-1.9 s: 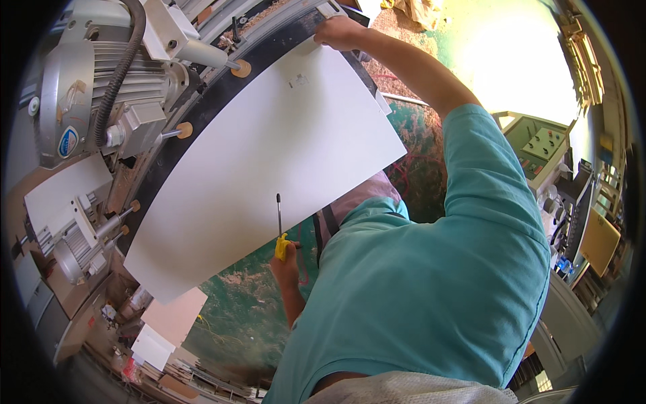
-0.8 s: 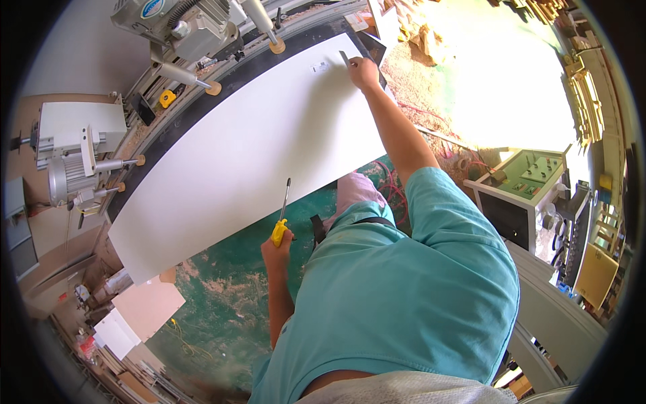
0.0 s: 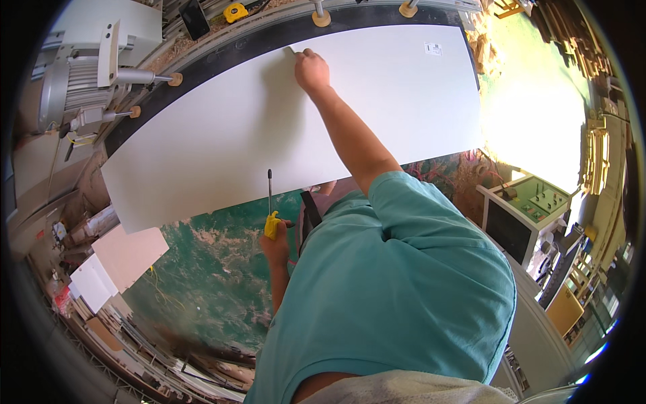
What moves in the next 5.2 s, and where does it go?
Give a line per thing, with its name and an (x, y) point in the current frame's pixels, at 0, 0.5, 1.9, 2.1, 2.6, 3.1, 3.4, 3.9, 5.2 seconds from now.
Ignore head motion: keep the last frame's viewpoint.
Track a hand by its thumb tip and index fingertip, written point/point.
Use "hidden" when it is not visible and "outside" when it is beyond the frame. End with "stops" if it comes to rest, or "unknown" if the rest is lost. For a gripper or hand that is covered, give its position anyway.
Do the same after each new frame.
yellow air blow gun with pink hose: (272, 222) (214, 225) (140, 263) (137, 260) (126, 265) (131, 264) (145, 273) (152, 280) (209, 302)
small flat metal blade: (294, 50) (273, 57) (142, 134) (138, 134) (110, 160) (107, 161) (115, 187) (132, 228) hidden
left hand: (280, 222)/(286, 224) (222, 228)/(227, 228) (143, 261)/(146, 261) (138, 259)/(141, 258) (128, 263)/(131, 263) (132, 263)/(135, 262) (146, 272)/(150, 271) (152, 277)/(156, 275) (207, 299)/(211, 295)
right hand: (307, 58)/(306, 59) (281, 67)/(281, 56) (146, 140)/(144, 132) (141, 142)/(138, 134) (113, 161)/(109, 157) (112, 165)/(107, 162) (112, 170)/(107, 169) (133, 218)/(128, 219) (137, 197)/(134, 202)

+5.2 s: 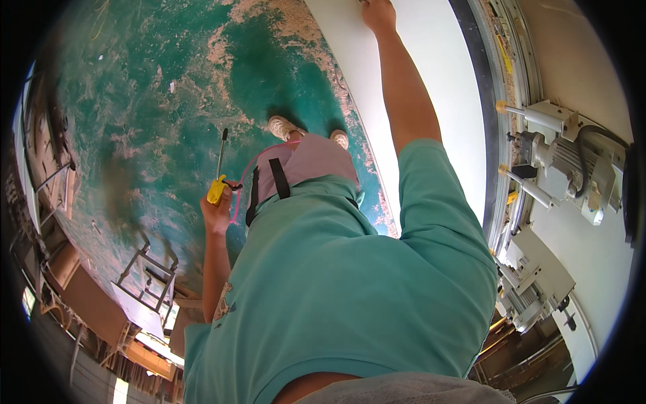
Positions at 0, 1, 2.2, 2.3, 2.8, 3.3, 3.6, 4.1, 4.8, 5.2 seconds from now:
yellow air blow gun with pink hose: (217, 187) (310, 276) (367, 332) (366, 333) (365, 336) (382, 331) (383, 337) (381, 338) (372, 338) (365, 329)
small flat metal blade: hidden (391, 189) (426, 270) (412, 284) (429, 282) (432, 291) (432, 292) (433, 294) (434, 296) (401, 308)
left hand: (227, 186)/(231, 184) (320, 275)/(318, 270) (371, 332)/(370, 328) (371, 333)/(370, 329) (371, 336)/(369, 332) (386, 333)/(380, 332) (387, 336)/(384, 335) (385, 339)/(382, 338) (375, 338)/(373, 338) (367, 333)/(360, 332)
right hand: (365, 6)/outside (401, 187)/(392, 189) (426, 272)/(423, 272) (419, 282)/(414, 283) (432, 284)/(430, 282) (433, 293)/(431, 292) (401, 315)/(400, 313) (472, 274)/(473, 271) (429, 299)/(428, 298) (401, 309)/(402, 306)

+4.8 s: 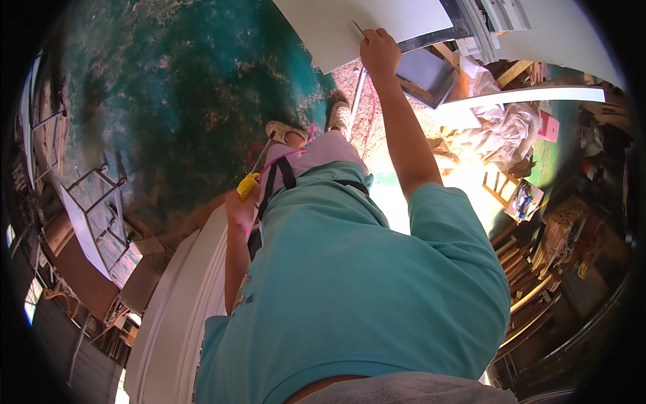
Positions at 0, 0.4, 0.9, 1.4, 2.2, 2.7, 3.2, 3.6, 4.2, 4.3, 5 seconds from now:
yellow air blow gun with pink hose: (248, 183) (232, 156) (210, 87) outside outside hidden hidden hidden hidden hidden hidden
small flat metal blade: (359, 29) (298, 82) (338, 24) (462, 47) hidden hidden hidden hidden hidden outside hidden
left hand: (257, 186)/(257, 190) (234, 164)/(229, 171) (215, 93)/(210, 101) outside/(187, 9) outside unknown
right hand: (354, 45)/(352, 44) (298, 86)/(300, 81) (348, 31)/(348, 29) (455, 46)/(460, 49) outside unknown

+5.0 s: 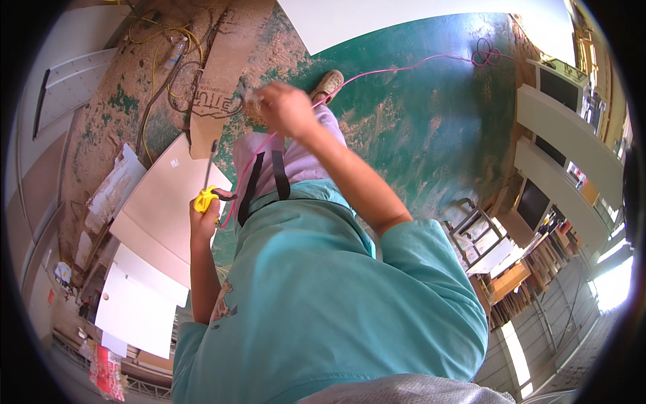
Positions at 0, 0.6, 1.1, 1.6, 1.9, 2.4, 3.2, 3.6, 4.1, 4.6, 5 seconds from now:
yellow air blow gun with pink hose: (206, 197) (203, 186) (192, 191) (198, 177) (217, 175) (210, 181) (191, 155) (253, 112) (430, 124) outside outside
small flat metal blade: (248, 98) (342, 31) (292, 46) (245, 67) outside (392, 20) (260, 96) (435, 103) (512, 106) (472, 0) outside
left hand: (216, 197)/(223, 195) (216, 189)/(220, 189) (203, 193)/(203, 199) (211, 180)/(214, 185) (230, 178)/(226, 182) (221, 184)/(215, 188) (198, 163)/(198, 166) (258, 123)/(249, 121) (428, 138)/(416, 123) outside outside/(501, 4)
right hand: (266, 102)/(261, 95) (343, 49)/(342, 42) (381, 10)/(378, 4) (262, 74)/(256, 70) (428, 9)/(425, 1) (392, 30)/(394, 18) (277, 103)/(274, 98) (426, 111)/(428, 107) (508, 112)/(508, 109) (480, 13)/(474, 8) (519, 3)/outside

